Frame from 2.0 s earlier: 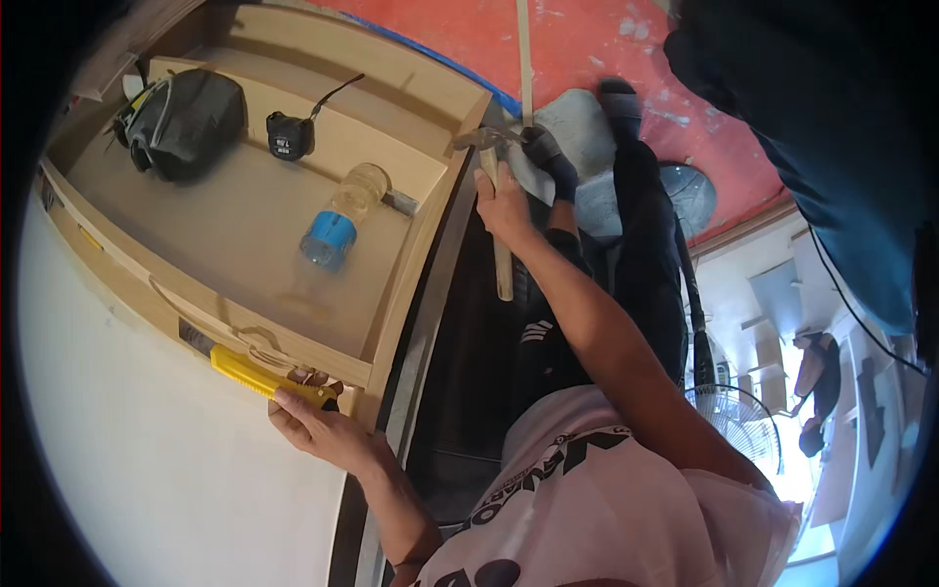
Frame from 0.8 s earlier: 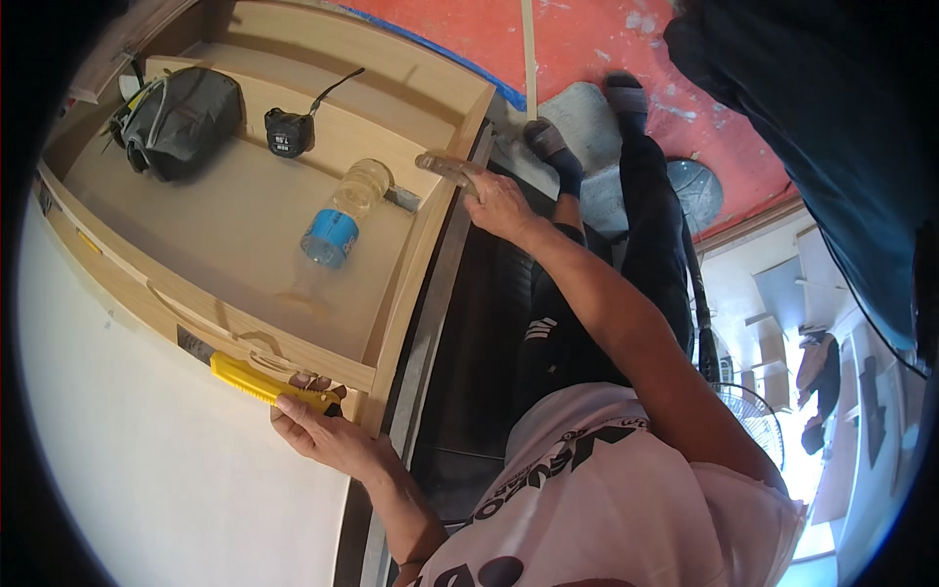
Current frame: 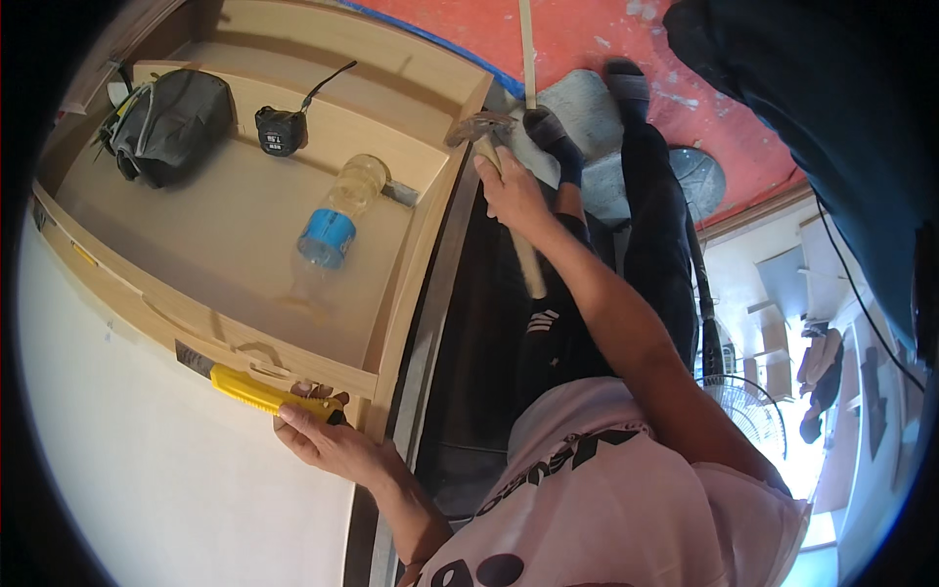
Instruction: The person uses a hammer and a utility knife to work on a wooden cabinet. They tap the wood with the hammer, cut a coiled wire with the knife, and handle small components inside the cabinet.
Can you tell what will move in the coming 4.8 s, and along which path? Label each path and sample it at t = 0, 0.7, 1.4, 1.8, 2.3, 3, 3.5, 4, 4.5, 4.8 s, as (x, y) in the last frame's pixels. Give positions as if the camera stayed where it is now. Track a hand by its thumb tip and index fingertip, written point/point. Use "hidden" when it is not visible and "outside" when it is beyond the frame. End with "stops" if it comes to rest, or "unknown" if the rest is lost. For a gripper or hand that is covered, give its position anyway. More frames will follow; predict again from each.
claw hammer with wooden handle: (503, 188) (502, 191) (619, 271) (604, 287) (611, 274) (619, 259) (617, 261) (622, 269) stops
yellow utility knife: (257, 390) (253, 388) (359, 429) (362, 440) (370, 445) (368, 441) (363, 436) (354, 447) stops
left hand: (279, 408)/(294, 395) (273, 405)/(290, 389) (359, 469)/(338, 460) (366, 478)/(341, 466) (369, 489)/(345, 477) (369, 483)/(347, 471) (364, 480)/(341, 467) (355, 489)/(337, 473) stops
right hand: (479, 158)/(490, 163) (475, 166)/(481, 162) (587, 253)/(599, 250) (575, 281)/(588, 280) (581, 265)/(595, 268) (592, 250)/(602, 254) (590, 240)/(599, 246) (603, 246)/(606, 248) stops

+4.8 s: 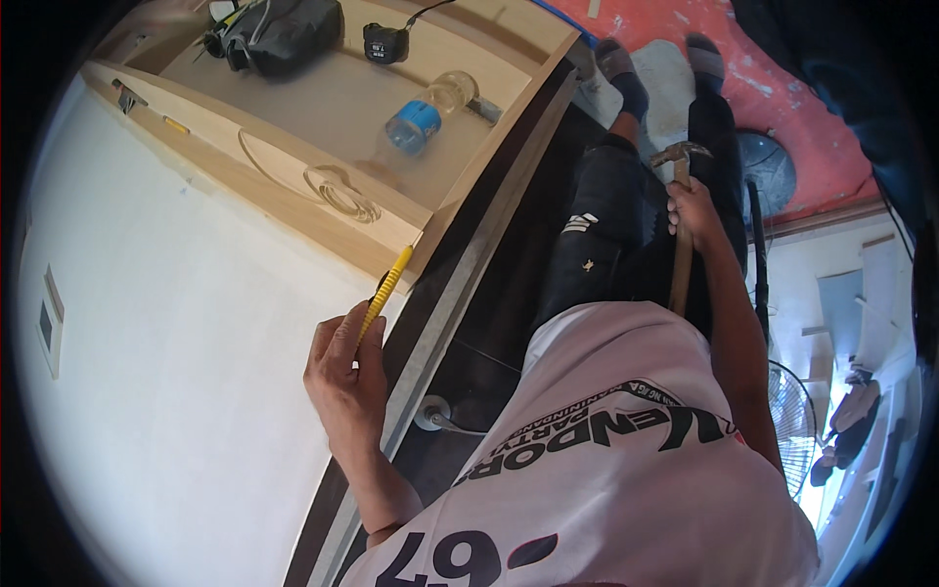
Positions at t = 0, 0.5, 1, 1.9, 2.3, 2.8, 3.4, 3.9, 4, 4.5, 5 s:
claw hammer with wooden handle: (682, 213) (685, 210) (653, 215) (476, 383) (451, 467) (416, 373) (449, 463) (704, 185) (712, 162) (690, 208) (682, 221)
yellow utility knife: (392, 277) (397, 272) (398, 275) (359, 347) (325, 405) (386, 365) (323, 416) (442, 329) (436, 324) (380, 298) (387, 294)
left hand: (376, 322)/(363, 306) (378, 320)/(367, 303) (410, 335)/(387, 334) (508, 394)/(465, 418) (500, 413)/(405, 429) (493, 377)/(359, 387) (467, 418)/(315, 432) (485, 360)/(428, 344) (469, 358)/(423, 339) (376, 334)/(367, 307) (374, 331)/(366, 299)
right hand: (668, 185)/(670, 189) (671, 182)/(673, 186) (595, 229)/(621, 190) (373, 379)/(439, 312) (342, 433)/(381, 324) (389, 392)/(381, 324) (389, 449)/(414, 408) (649, 115)/(663, 93) (670, 97)/(678, 81) (684, 159)/(684, 160) (673, 183)/(674, 186)

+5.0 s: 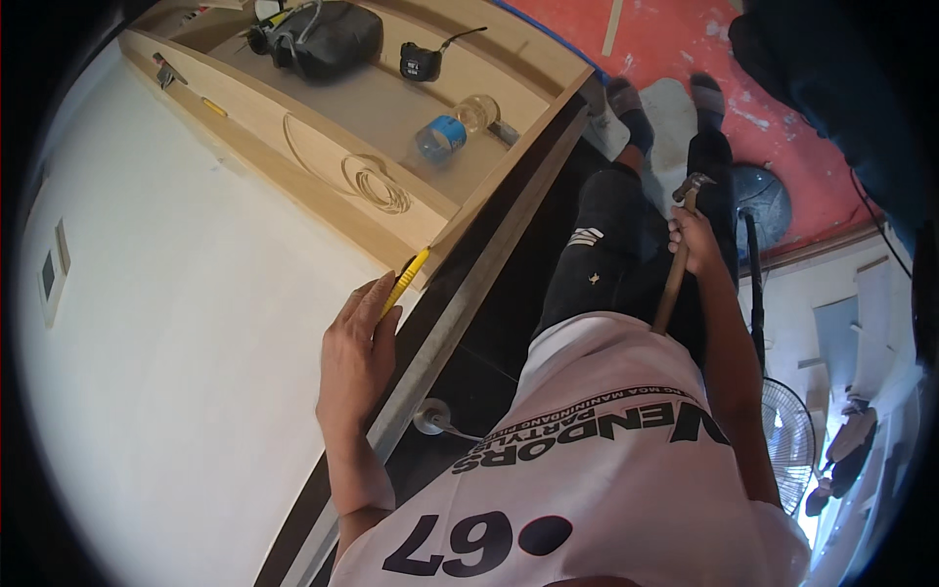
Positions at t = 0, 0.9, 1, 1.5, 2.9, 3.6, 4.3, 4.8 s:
claw hammer with wooden handle: (681, 242) (532, 172) (514, 179) (514, 179) (485, 181) (484, 177) (495, 181) (571, 101)
yellow utility knife: (411, 273) (414, 266) (417, 267) (418, 262) (418, 263) (421, 262) (423, 269) (367, 198)
left hand: (393, 307)/(390, 274) (391, 307)/(393, 271) (392, 309)/(394, 273) (394, 300)/(395, 265) (396, 303)/(394, 271) (401, 304)/(400, 256) (392, 309)/(389, 274) (385, 228)/(357, 220)
right hand: (673, 207)/(674, 210) (502, 203)/(498, 189) (487, 209)/(484, 191) (485, 205)/(481, 195) (471, 208)/(471, 199) (464, 208)/(470, 188) (469, 208)/(468, 190) (544, 110)/(553, 109)

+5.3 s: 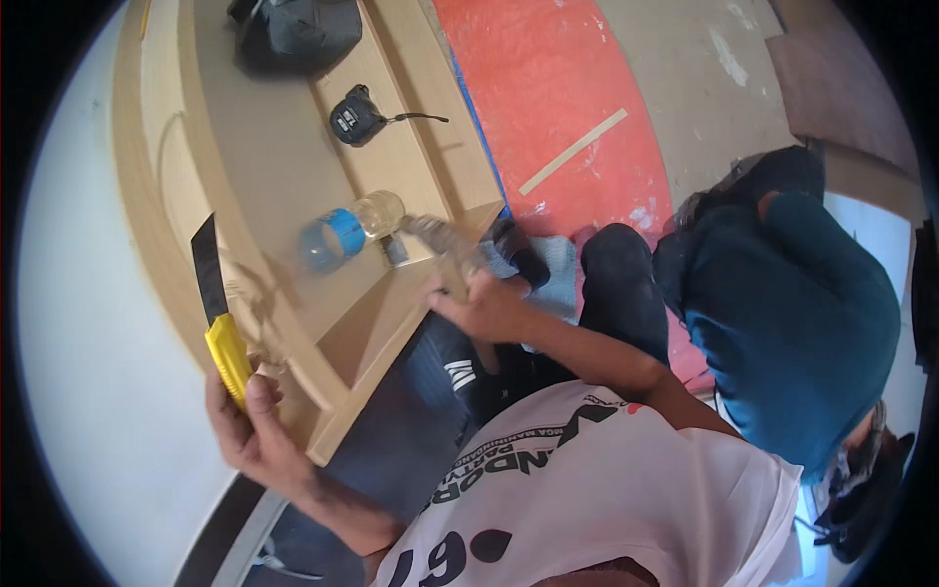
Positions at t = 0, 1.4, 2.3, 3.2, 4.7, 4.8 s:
claw hammer with wooden handle: (459, 282) (457, 263) (532, 276) (436, 306) (388, 314) (396, 313)
yellow utility knife: (222, 330) (202, 365) (218, 310) (318, 449) (293, 430) (299, 426)
left hand: (248, 379)/(220, 355) (209, 363)/(195, 338) (235, 350)/(200, 314) (300, 509)/(293, 483) (276, 487)/(273, 456) (277, 487)/(271, 453)
right hand: (433, 300)/(429, 273) (431, 277)/(420, 273) (494, 286)/(498, 265) (398, 341)/(384, 315) (362, 362)/(351, 343) (366, 357)/(351, 338)

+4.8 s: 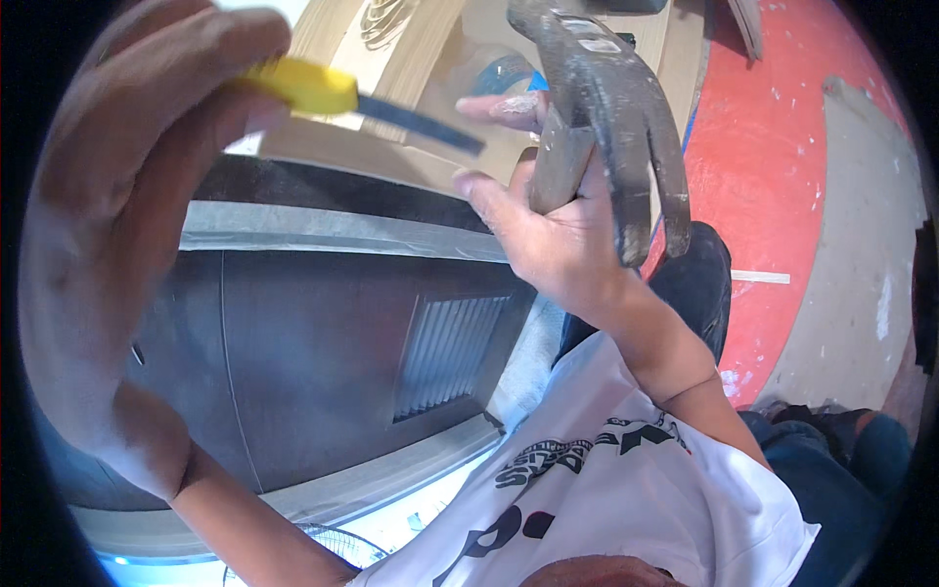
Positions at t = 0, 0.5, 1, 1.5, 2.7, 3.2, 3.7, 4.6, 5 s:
claw hammer with wooden handle: (569, 147) (553, 140) (573, 144) (545, 191) (560, 137) (553, 128) (559, 120) (546, 133) (552, 127)
yellow utility knife: (326, 91) (312, 113) (264, 317) (242, 337) (309, 117) (294, 110) (302, 94) (286, 116) (298, 107)
left hand: (198, 125)/(262, 53) (200, 131)/(258, 62) (236, 309)/(208, 255) (219, 336)/(191, 292) (170, 186)/(238, 73) (192, 215)/(230, 86) (194, 224)/(223, 91) (192, 250)/(206, 117) (196, 246)/(211, 110)
right hand: (469, 170)/(497, 109) (462, 177)/(488, 116) (502, 205)/(503, 136) (469, 246)/(452, 173) (452, 179)/(497, 127) (451, 158)/(491, 107) (447, 153)/(494, 106) (436, 160)/(486, 113) (442, 152)/(484, 120)

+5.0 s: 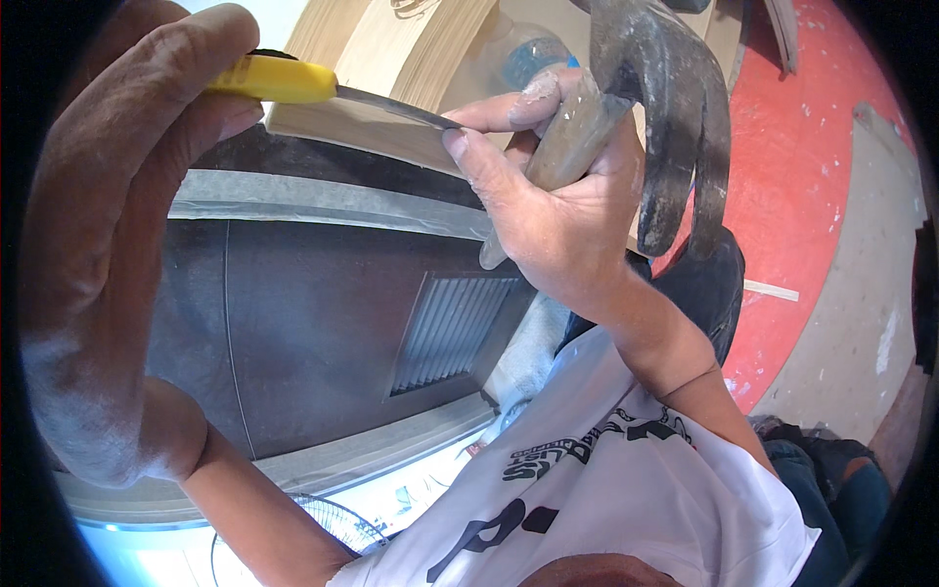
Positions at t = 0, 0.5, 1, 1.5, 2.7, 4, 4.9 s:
yellow utility knife: (308, 82) (303, 80) (308, 76) (310, 82) (290, 111) (287, 122) (287, 113)
left hand: (194, 228)/(210, 86) (200, 220)/(214, 78) (199, 224)/(214, 73) (201, 227)/(217, 75) (177, 185)/(225, 58) (177, 241)/(199, 85) (171, 231)/(195, 80)
right hand: (462, 138)/(511, 109) (460, 137)/(511, 96) (473, 134)/(521, 103) (466, 140)/(517, 103) (468, 147)/(504, 97) (478, 143)/(504, 118) (488, 160)/(506, 109)

